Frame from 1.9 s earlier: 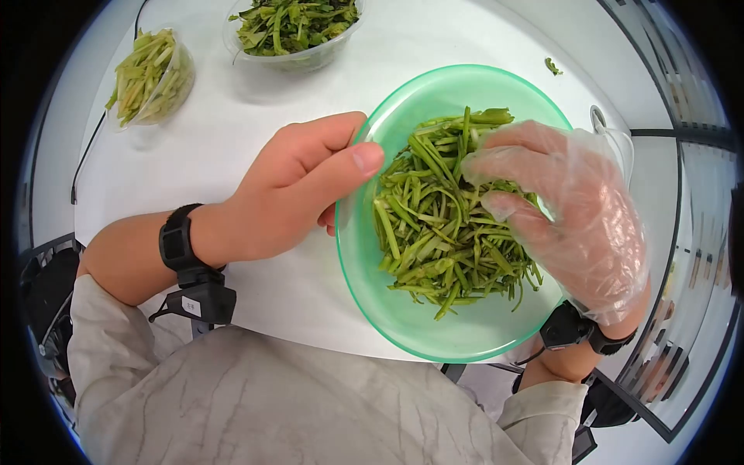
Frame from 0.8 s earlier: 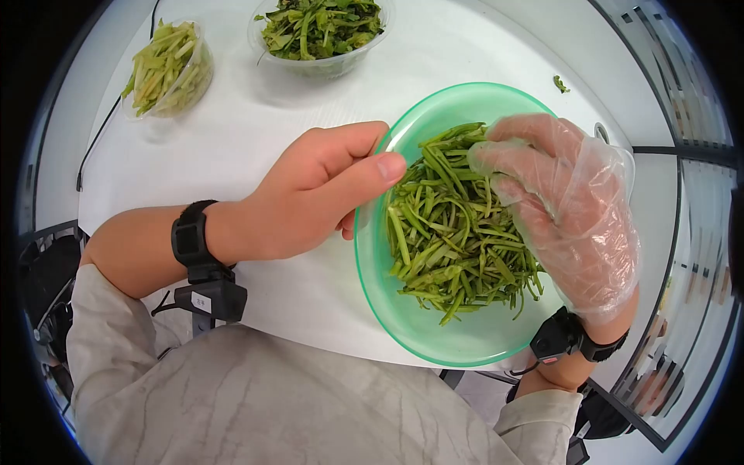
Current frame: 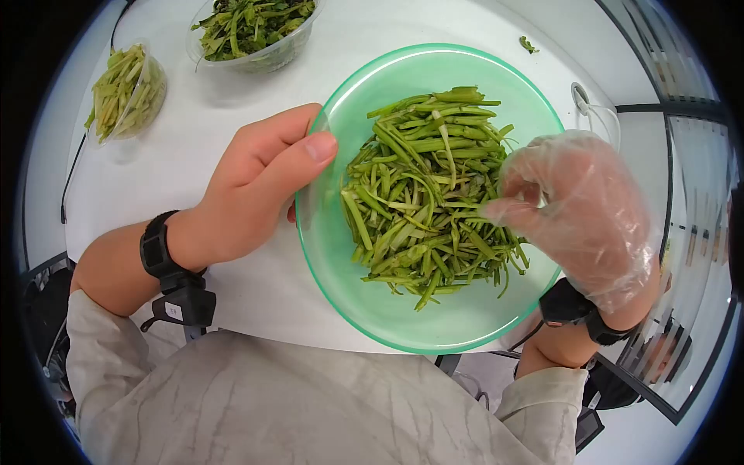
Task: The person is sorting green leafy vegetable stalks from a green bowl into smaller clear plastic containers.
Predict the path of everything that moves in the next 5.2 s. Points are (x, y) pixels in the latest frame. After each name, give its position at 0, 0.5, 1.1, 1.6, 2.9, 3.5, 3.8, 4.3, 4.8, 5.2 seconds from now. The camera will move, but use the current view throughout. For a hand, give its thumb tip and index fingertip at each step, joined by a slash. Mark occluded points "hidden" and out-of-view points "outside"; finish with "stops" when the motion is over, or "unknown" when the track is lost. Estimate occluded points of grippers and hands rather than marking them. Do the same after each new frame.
short green stalk: (498, 210) (534, 142) (447, 84) (444, 82) (453, 94) hidden hidden hidden hidden hidden
thin green stalk: hidden hidden hidden hidden hidden hidden hidden (521, 200) (566, 143) hidden
left hand: (324, 135)/(353, 156) (328, 138)/(356, 159) (332, 137)/(346, 170) (332, 132)/(346, 166) (327, 134)/(355, 157) (332, 137)/(344, 173) (328, 137)/(357, 157) (326, 137)/(358, 151) (327, 139)/(354, 165) (328, 137)/(355, 163)
right hand: (510, 205)/(527, 188) (555, 153)/(538, 109) (495, 99)/(501, 80) (491, 110)/(469, 78) (544, 173)/(539, 151) (488, 139)/(458, 108) (544, 143)/(524, 98) (545, 188)/(545, 161) (585, 165)/(582, 131) (524, 118)/(513, 86)

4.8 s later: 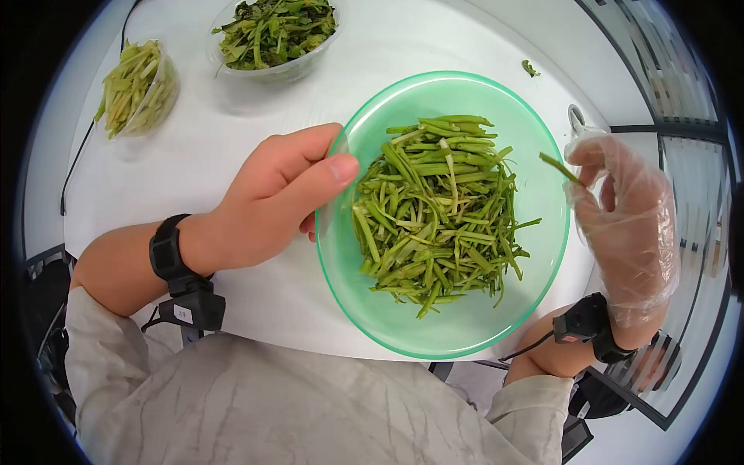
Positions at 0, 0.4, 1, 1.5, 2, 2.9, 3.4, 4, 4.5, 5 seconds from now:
slender green stalk: hidden hidden hidden hidden (487, 241) (469, 121) (446, 120) hidden hidden hidden
thick green stalk: hidden hidden hidden hidden hidden hidden hidden (477, 214) (465, 120) (453, 117)
left hand: (347, 158)/(368, 182) (348, 156)/(369, 180) (349, 155)/(370, 175) (347, 159)/(371, 174) (347, 159)/(371, 174) (349, 158)/(376, 172) (351, 157)/(372, 179) (354, 159)/(362, 189) stops
right hand: (577, 189)/(576, 159) (524, 146)/(517, 117) (535, 178)/(509, 142) (523, 243)/(529, 220) (492, 248)/(502, 231) (510, 121)/(517, 115) (511, 156)/(495, 123) (499, 214)/(491, 197) (498, 125)/(502, 108) (503, 131)/(511, 122)

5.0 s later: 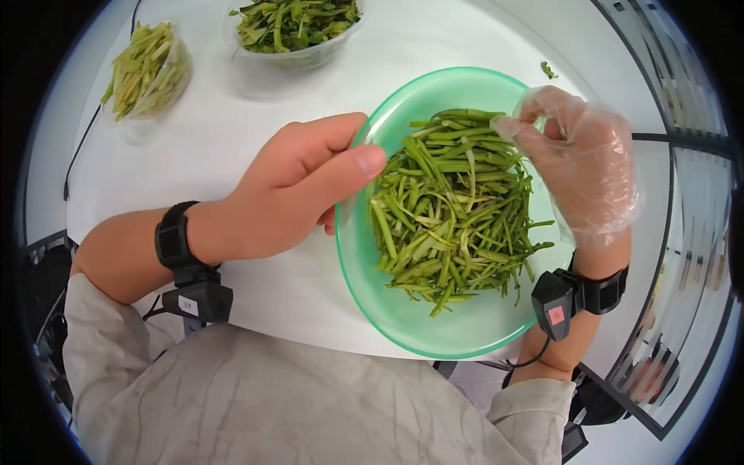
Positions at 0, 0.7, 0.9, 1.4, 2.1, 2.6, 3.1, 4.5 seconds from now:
thick green stalk: (474, 114) (459, 117) (459, 117) hidden hidden hidden hidden hidden
long curved green stalk: hidden hidden hidden hidden (434, 244) (502, 112) (584, 96) hidden
left hand: (378, 151)/(375, 186) (373, 154)/(375, 187) (374, 152)/(375, 186) (374, 153)/(389, 178) (378, 157)/(384, 187) (378, 153)/(383, 183) (375, 160)/(386, 186) (378, 157)/(392, 182)
right hand: (523, 131)/(532, 123) (516, 149)/(502, 114) (513, 149)/(501, 121) (467, 245)/(453, 225) (463, 247)/(446, 233) (521, 162)/(527, 154) (578, 125)/(575, 109) (534, 166)/(525, 137)

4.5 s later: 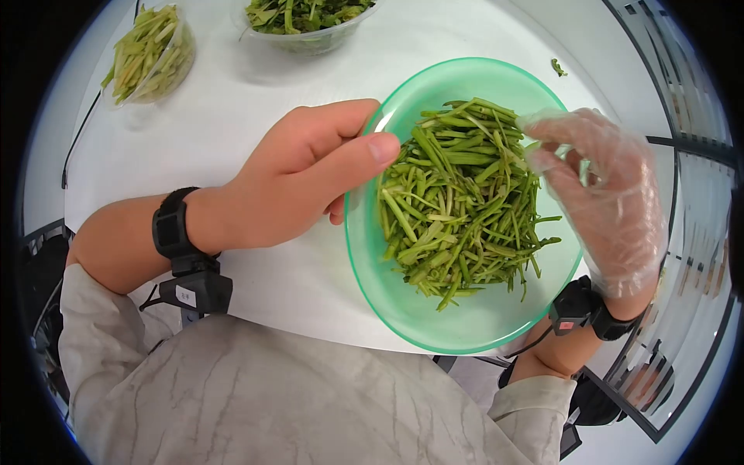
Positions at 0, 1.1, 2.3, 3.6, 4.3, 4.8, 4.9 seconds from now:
thick dark green stalk piece: hidden hidden hidden (455, 252) (520, 102) (499, 107) (499, 107)
left hand: (392, 140)/(404, 167) (387, 135)/(386, 171) (387, 135)/(388, 171) (388, 137)/(402, 163) stops
right hand: (546, 159)/(537, 130) (555, 129)/(563, 115) (552, 134)/(546, 108) (474, 256)/(466, 230) (534, 126)/(539, 107) (525, 144)/(514, 105) (540, 149)/(533, 111)

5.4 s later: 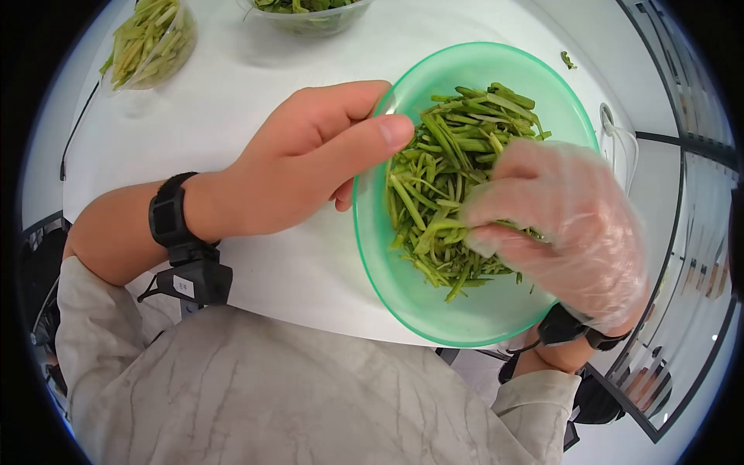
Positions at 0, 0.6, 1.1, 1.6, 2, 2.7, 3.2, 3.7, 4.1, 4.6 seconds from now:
broad light green stalk piece: hidden hidden (436, 235) (502, 156) (517, 91) (517, 91) hidden hidden hidden hidden
short green stalk: hidden hidden hidden hidden hidden (490, 242) (511, 80) (524, 85) (524, 85) hidden
pale green stalk: hidden hidden hidden hidden (451, 224) (451, 224) (451, 224) (451, 224) (451, 224) (476, 214)
right hand: (491, 229)/(484, 209) (556, 104)/(562, 88) (465, 241)/(457, 215) (531, 163)/(530, 150) (570, 131)/(573, 116) (506, 243)/(509, 227) (536, 96)/(540, 74) (546, 119)/(543, 88) (499, 239)/(501, 206) (515, 224)/(528, 213)

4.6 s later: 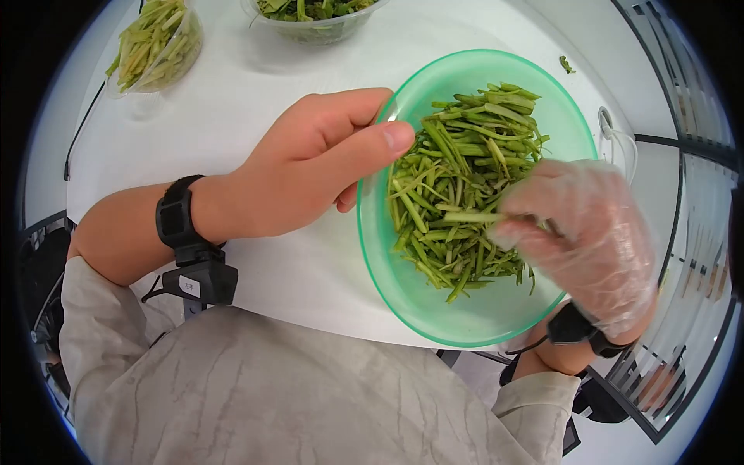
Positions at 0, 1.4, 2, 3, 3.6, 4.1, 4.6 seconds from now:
bright green stalk piece: hidden hidden hidden hidden (462, 230) (483, 218) (494, 182)
left hand: (408, 131)/(413, 161) (402, 129)/(419, 152) (412, 141)/(389, 163) (419, 127)/(405, 157) (398, 121)/(396, 154) (403, 136)/(422, 145) (402, 132)/(417, 155)
right hand: (512, 227)/(525, 216) (535, 137)/(545, 111) (593, 184)/(608, 177) (426, 62)/(453, 67) (468, 250)/(478, 218) (509, 230)/(511, 200) (523, 212)/(539, 205)

